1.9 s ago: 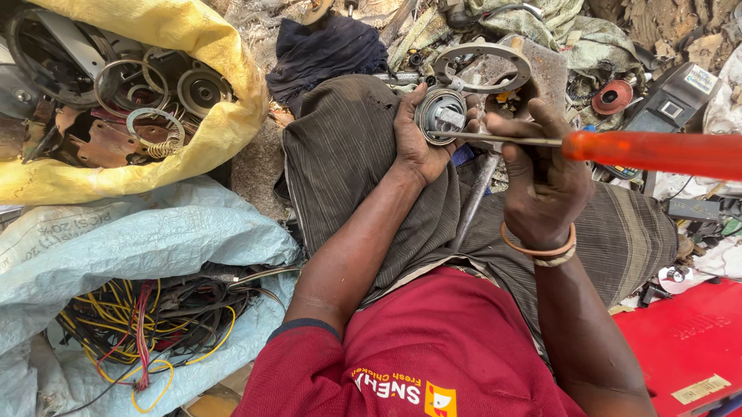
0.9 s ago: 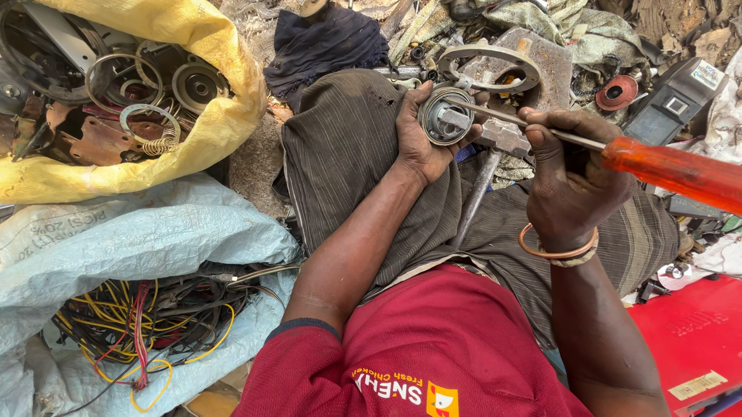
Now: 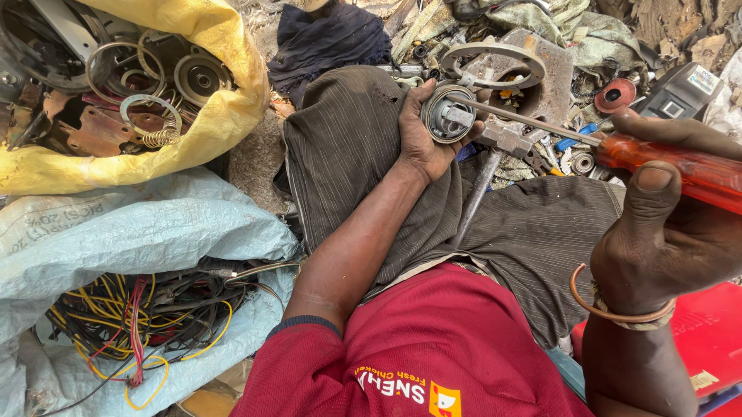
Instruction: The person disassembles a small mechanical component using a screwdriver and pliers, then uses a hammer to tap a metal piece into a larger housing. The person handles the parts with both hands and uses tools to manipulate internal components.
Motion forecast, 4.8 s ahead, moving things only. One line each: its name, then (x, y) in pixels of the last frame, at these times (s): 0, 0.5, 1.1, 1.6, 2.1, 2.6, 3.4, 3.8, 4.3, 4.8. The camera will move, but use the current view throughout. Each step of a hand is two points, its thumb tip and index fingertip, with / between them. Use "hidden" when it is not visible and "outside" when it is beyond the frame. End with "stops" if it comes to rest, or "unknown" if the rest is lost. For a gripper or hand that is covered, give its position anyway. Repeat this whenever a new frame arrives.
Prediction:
long red-handled screwdriver: (601, 144) (620, 123) (612, 157) (614, 154) (611, 151) (609, 97) (599, 104) (590, 105) (586, 104) (597, 117)
metal fuel cap with hinged ring: (485, 72) (488, 71) (492, 90) (492, 89) (492, 93) (487, 83) (484, 82) stops
round metal lock housing: (450, 114) (451, 113) (453, 126) (452, 129) (452, 130) (449, 125) stops
left hand: (425, 83)/(470, 87) (429, 82)/(469, 89) (448, 94)/(466, 98) (446, 97)/(466, 98) (444, 100)/(462, 101) (435, 92)/(461, 100) (432, 92)/(465, 100) stops
right hand: (648, 171)/(662, 138) (660, 160)/(671, 135) (661, 182)/(649, 177) (647, 163)/(640, 172) (625, 168)/(624, 130) (633, 111)/(638, 82) (548, 102)/(572, 85) (528, 108)/(555, 86) (517, 106)/(546, 75) (517, 115)/(548, 86)

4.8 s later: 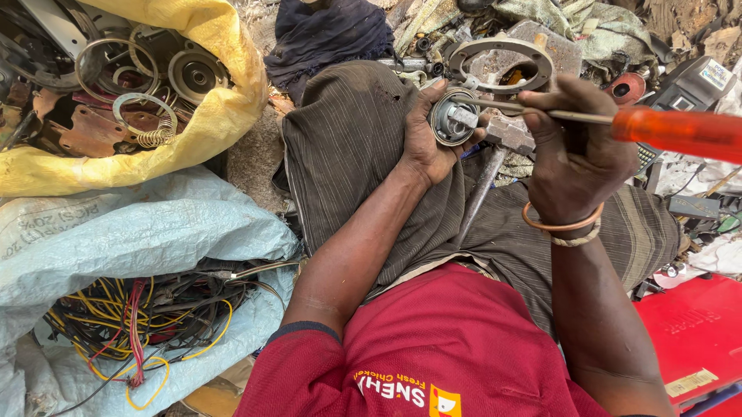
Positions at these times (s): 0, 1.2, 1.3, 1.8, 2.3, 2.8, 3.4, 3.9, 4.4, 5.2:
long red-handled screwdriver: (610, 120) (488, 224) stops
metal fuel cap with hinged ring: (492, 72) (561, 138) (570, 135) (500, 37) (471, 46) (523, 94) outside (719, 47) (562, 119) (523, 113)
round metal lock housing: (454, 117) (529, 154) (536, 153) (460, 87) (456, 90) (470, 111) hidden hidden (513, 99) (484, 118)
left hand: (438, 83)/(470, 91) (543, 174)/(549, 123) (557, 181)/(580, 136) (452, 57)/(462, 48) (438, 55)/(468, 55) (464, 64)/(502, 82) (462, 61)/(478, 68) (458, 57)/(480, 70) (466, 57)/(494, 69) (486, 90)/(484, 57)
right hand: (525, 115)/(559, 85) (549, 129)/(518, 103) (556, 135)/(521, 102) (528, 132)/(507, 130) (492, 113)/(526, 38) (560, 129)/(564, 106) (691, 73)/(672, 81) (644, 75)/(628, 88) (633, 117)/(597, 131) (462, 156)/(513, 93)

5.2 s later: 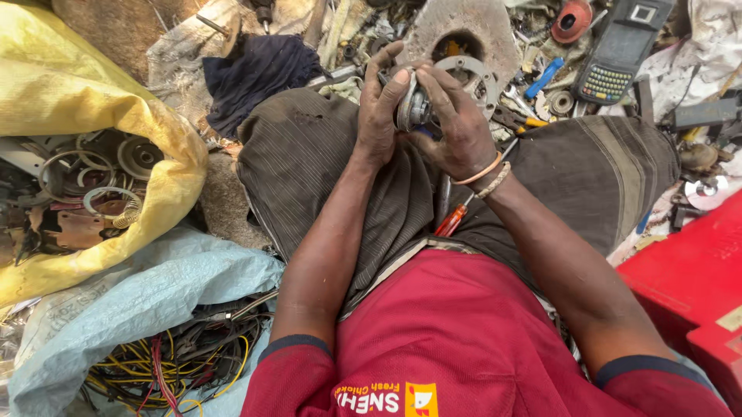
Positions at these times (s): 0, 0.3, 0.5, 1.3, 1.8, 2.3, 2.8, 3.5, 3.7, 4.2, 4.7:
blue-handled screwdriver: (541, 80) (541, 80) (541, 80) (541, 80) (541, 80) (541, 80) (541, 80) (541, 80) (541, 80) (541, 80) (557, 70)
metal fuel cap with hinged ring: (450, 88) (441, 84) (436, 74) (404, 70) (429, 67) (417, 66) (417, 64) (428, 57) (431, 58) (422, 61) (415, 43)
round metal lock housing: (416, 104) (431, 113) (424, 118) (510, 11) (487, 21) stops
small metal lock cylinder: hidden hidden hidden (380, 79) (418, 88) (452, 91) hidden hidden hidden hidden hidden
left hand: (403, 79)/(399, 47) (411, 76)/(405, 52) (390, 73)/(399, 59) (326, 61)/(371, 48) (369, 51)/(387, 56) (362, 51)/(375, 52) (369, 40)/(382, 43) (366, 42)/(384, 41) (364, 44)/(381, 41) (336, 20)/(320, 20) (359, 27)/(382, 47)
right hand: (409, 146)/(426, 75) (414, 134)/(435, 80) (411, 140)/(436, 89) (491, 27)/outside (411, 106)/(426, 76) (459, 89)/(448, 85) outside (452, 120)/(460, 100) (437, 118)/(452, 87) (537, 86)/(548, 74) (552, 80)/(575, 62)

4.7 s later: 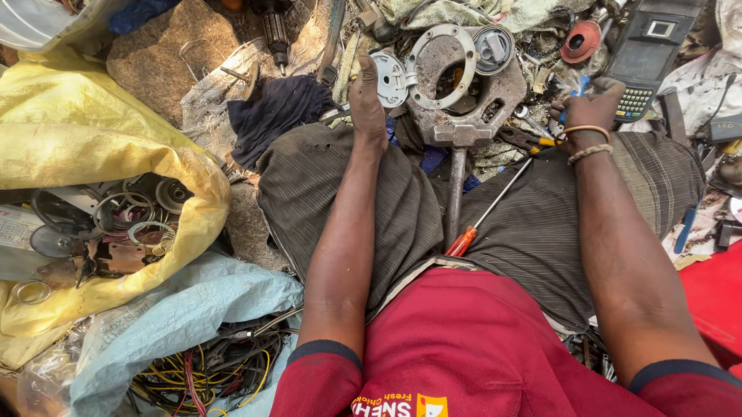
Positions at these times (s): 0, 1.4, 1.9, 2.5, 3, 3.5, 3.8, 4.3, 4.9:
blue-handled screwdriver: (570, 88) hidden hidden (434, 155) (503, 150) (479, 143) (464, 139) (583, 51) (451, 85)
metal fuel cap with hinged ring: (422, 72) (408, 128) (409, 102) (419, 86) (442, 112) hidden hidden hidden hidden
round metal lock housing: (490, 50) (490, 50) (490, 50) (490, 50) (490, 50) (490, 50) (490, 50) (490, 50) (424, 89)
left hand: (366, 63)/(391, 76) (329, 88)/(389, 48) (382, 81)/(433, 64) (416, 98)/(408, 60) (338, 69)/(322, 58) (294, 71)/(304, 60) (298, 73)/(313, 60) (306, 72)/(327, 59) (388, 65)/(422, 56)
right hand: (568, 97)/(591, 79) (447, 166)/(428, 154) (422, 138)/(403, 103) (449, 98)/(434, 88) (452, 99)/(459, 104) unknown

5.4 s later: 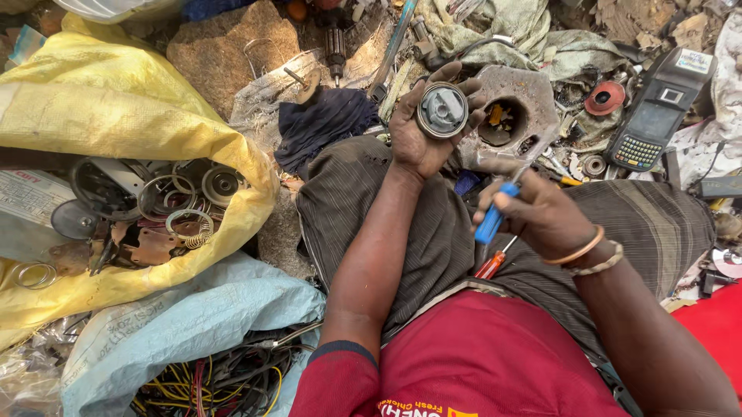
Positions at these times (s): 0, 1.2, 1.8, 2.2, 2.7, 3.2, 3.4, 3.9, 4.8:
blue-handled screwdriver: (508, 191) (486, 155) (481, 149) (480, 152) (447, 156) (448, 153) (450, 155) (435, 159) (430, 184)
round metal lock housing: (442, 110) (436, 113) (436, 113) (438, 118) (414, 117) (418, 119) (418, 122) (414, 129) (407, 136)
left hand: (412, 78)/(460, 64) (412, 87)/(448, 77) (410, 86)/(445, 79) (414, 90)/(449, 85) (393, 94)/(416, 95) (390, 95)/(418, 91) (395, 96)/(423, 95) (395, 105)/(417, 108) (389, 114)/(407, 117)
right hand: (506, 191)/(485, 166) (494, 177)/(473, 154) (502, 174)/(468, 152) (489, 173)/(462, 152) (442, 165)/(439, 148) (455, 175)/(452, 150) (460, 180)/(441, 153) (441, 175)/(437, 156) (433, 182)/(428, 196)

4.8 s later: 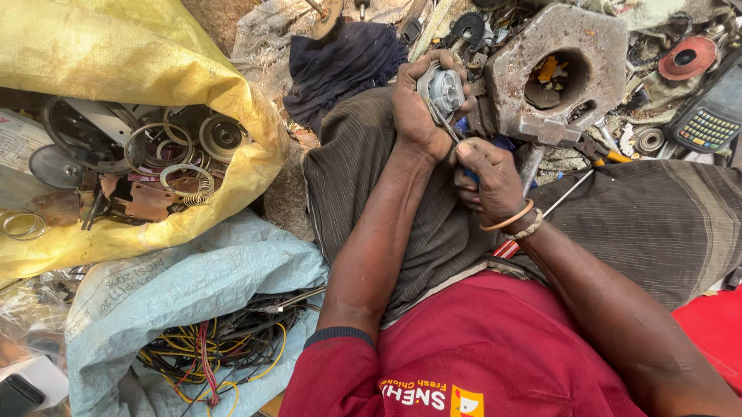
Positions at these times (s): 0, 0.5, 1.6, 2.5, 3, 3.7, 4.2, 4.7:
blue-handled screwdriver: (460, 151) (549, 94) (489, 167) (479, 152) (475, 163) (520, 169) (491, 154) (487, 150)
round metal lock housing: (442, 91) (479, 91) (458, 100) (462, 108) (447, 107) (461, 90) (455, 93) (454, 94)
left hand: (422, 60)/(444, 67) (456, 62)/(497, 30) (435, 70)/(469, 63) (445, 70)/(471, 83) (430, 71)/(454, 78) (432, 42)/(472, 38) (423, 55)/(468, 51) (424, 56)/(466, 53)
right hand: (464, 148)/(456, 164) (493, 126)/(530, 108) (497, 173)/(492, 156) (482, 179)/(488, 154) (467, 169)/(469, 156) (500, 165)/(508, 149) (489, 168)/(493, 146) (491, 171)/(492, 147)

